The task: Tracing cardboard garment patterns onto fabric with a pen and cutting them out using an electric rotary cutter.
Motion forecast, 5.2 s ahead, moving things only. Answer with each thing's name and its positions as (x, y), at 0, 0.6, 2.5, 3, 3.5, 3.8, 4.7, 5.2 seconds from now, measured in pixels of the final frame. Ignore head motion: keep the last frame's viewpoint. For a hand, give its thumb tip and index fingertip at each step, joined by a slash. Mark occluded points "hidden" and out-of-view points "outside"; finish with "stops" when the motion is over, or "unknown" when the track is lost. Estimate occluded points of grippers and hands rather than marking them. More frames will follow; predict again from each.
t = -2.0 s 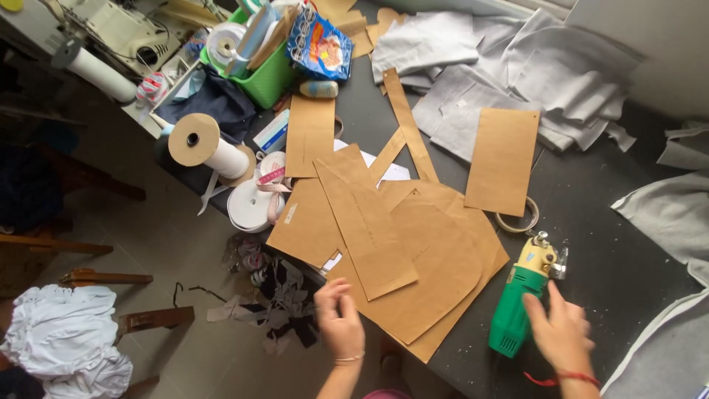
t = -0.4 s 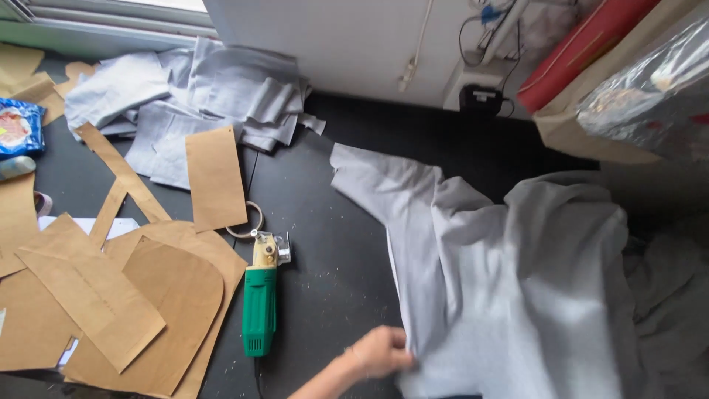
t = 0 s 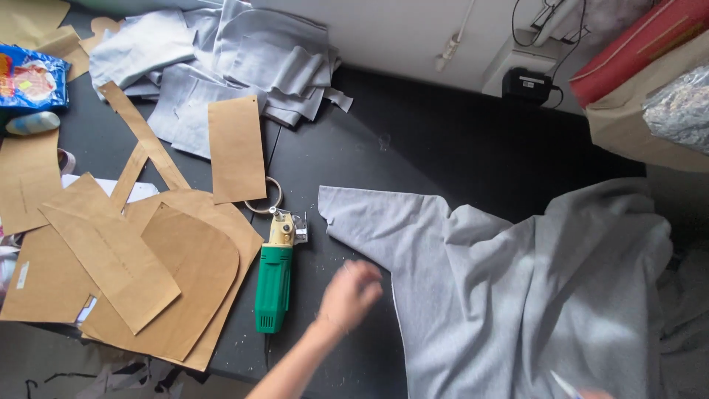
large gray fabric sheet: (521, 288) (508, 300) (501, 290) stops
blue and white pen: (567, 386) (571, 273) (274, 294) (181, 280) (314, 268) (413, 335) (423, 261) (361, 252)
larger notched cardboard pattern with tape label: (47, 283) (47, 283) (39, 270) outside (162, 261) (408, 268) (386, 235) (325, 236)
left hand: (379, 289)/(374, 280) (324, 288)/(317, 279) outside outside (158, 248)/(169, 242) (334, 208)/(340, 198) (324, 242)/(330, 233) (135, 254)/(132, 254)
right hand: (567, 386)/(557, 365) (561, 298)/(561, 289) (260, 296)/(257, 302) (162, 276)/(170, 294) (276, 277)/(310, 239) (420, 293)/(427, 324) (414, 252)/(415, 256) (348, 244)/(354, 239)

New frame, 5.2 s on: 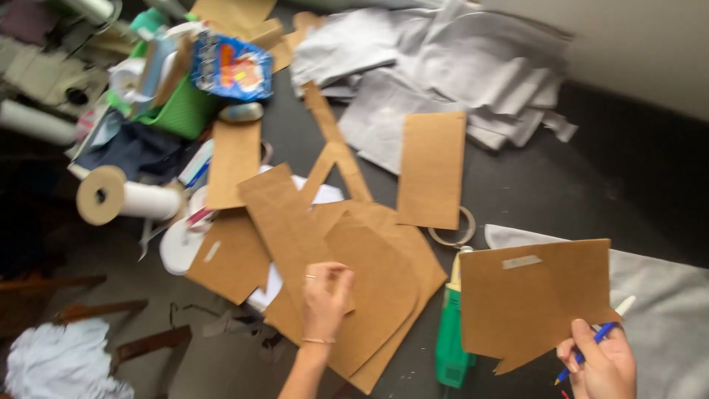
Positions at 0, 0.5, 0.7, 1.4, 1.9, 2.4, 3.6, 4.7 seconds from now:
blue and white pen: (596, 338) (434, 307) (405, 309) (620, 375) (659, 331) (661, 323) (675, 330) outside
larger notched cardboard pattern with tape label: (537, 299) (385, 300) (339, 271) stops
notched cardboard pattern with tape label: (230, 260) (230, 260) (230, 260) (534, 315) (595, 290) (587, 281) stops
long tapered cardboard pattern: (288, 227) (308, 237) (311, 200) stops
left hand: (349, 278)/(345, 276) (270, 266)/(266, 255) (221, 272)/(177, 275) (470, 285)/(473, 277) (556, 276)/(595, 259) (559, 309)/(595, 298) (534, 317)/(600, 279) (606, 313)/(636, 304)
right hand: (578, 323)/(583, 316) (424, 301)/(431, 300) (398, 306)/(404, 286) (580, 349)/(609, 340) (625, 323)/(653, 328) (630, 317)/(656, 316) (645, 326)/(648, 327) (680, 341)/(684, 338)

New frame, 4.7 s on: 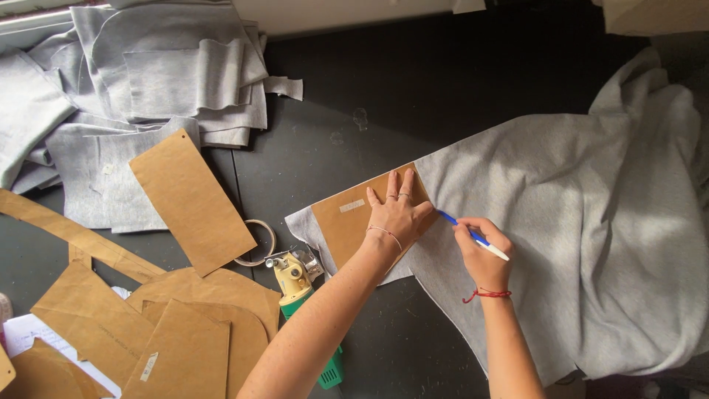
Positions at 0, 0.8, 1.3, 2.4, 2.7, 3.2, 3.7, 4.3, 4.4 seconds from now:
green electric rotary cutter: (301, 310) (301, 310) (301, 310) (301, 310) (301, 310) (301, 310) (309, 320) outside outside
blue and white pen: (473, 235) (373, 334) (366, 260) (379, 278) (414, 279) (418, 294) (431, 334) stops
notched cardboard pattern with tape label: (371, 219) (371, 219) (371, 219) (371, 219) (371, 219) (371, 219) (246, 164) (175, 287) (175, 287)
left hand: (413, 234)/(427, 212) (388, 252)/(435, 212) (321, 216)/(328, 212) (354, 263)/(340, 208) (348, 253)/(342, 206) (351, 265)/(338, 202) (197, 228)/(195, 214) (194, 336)/(198, 337) (292, 329)/(292, 328)
right hand: (458, 227)/(459, 224) (375, 316)/(374, 315) (344, 254)/(339, 245) (357, 281)/(350, 278) (394, 278)/(386, 277) (397, 293)/(391, 295) (298, 381)/(328, 329) outside outside

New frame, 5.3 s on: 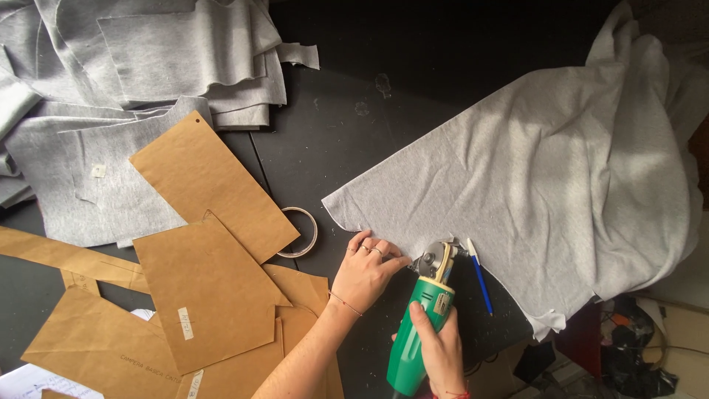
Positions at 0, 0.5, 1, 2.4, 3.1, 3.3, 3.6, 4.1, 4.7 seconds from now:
green electric rotary cutter: (425, 314) (446, 274) (476, 224) (530, 196) (512, 191) (503, 177) (483, 153) (489, 293) (453, 323)
left hand: (392, 255)/(406, 260) (388, 257)/(402, 262) (392, 260)/(404, 257) (412, 265)/(412, 263) (411, 264)/(410, 262) (410, 265)/(410, 262) (411, 278)/(409, 275) (386, 283)/(368, 264) (385, 302)/(398, 290)
right hand: (414, 302)/(423, 301) (438, 257)/(441, 258) (470, 206)/(468, 218) (534, 214)/(534, 204) (507, 203)/(513, 201) (499, 188)/(505, 186) (486, 174)/(486, 162) (493, 325)/(480, 293) (436, 341)/(443, 329)

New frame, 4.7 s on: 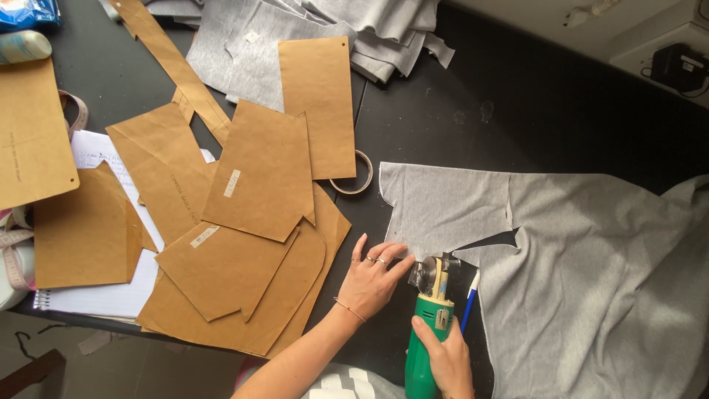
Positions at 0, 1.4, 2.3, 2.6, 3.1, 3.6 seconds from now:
green electric rotary cutter: (432, 324) (471, 289) (447, 286) (419, 306) (411, 271) (415, 228)
small gray fabric offcut: hidden hidden hidden (390, 255) (386, 248) (365, 269)
left hand: (392, 264)/(410, 259) (380, 269)/(402, 264) (378, 247)/(377, 258) (365, 243)/(372, 256) (366, 248)/(372, 259) (333, 290)/(352, 273)
right hand: (417, 318)/(424, 318) (460, 304)/(458, 271) (437, 302)/(439, 272) (403, 304)/(414, 300) (396, 263)/(403, 265) (401, 221)/(407, 220)

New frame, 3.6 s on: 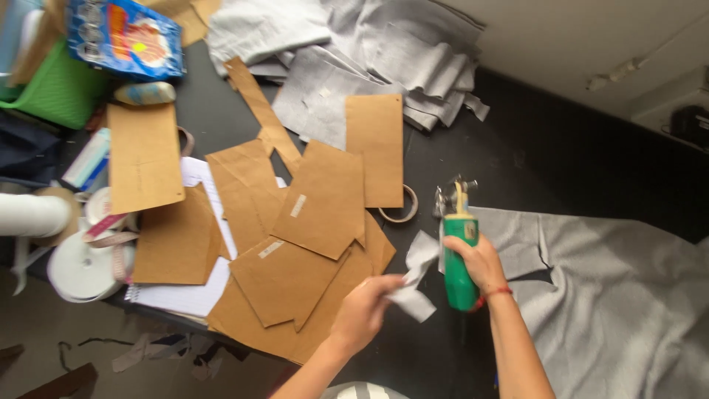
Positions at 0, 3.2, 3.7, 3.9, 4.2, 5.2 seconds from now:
green electric rotary cutter: (461, 244) (445, 286) (445, 286) (446, 298) (446, 311) (445, 313)
notched cardboard pattern with tape label: (323, 202) (323, 202) (323, 202) (323, 202) (334, 201) outside
cut gray fabric piece: (510, 238) (397, 140) (280, 14) (280, 14) (280, 14) hidden
left hand: (384, 297)/(403, 282) (387, 123)/(388, 93) (225, 54)/(206, 47) (308, 174)/(284, 159) (327, 201)/(297, 153) outside

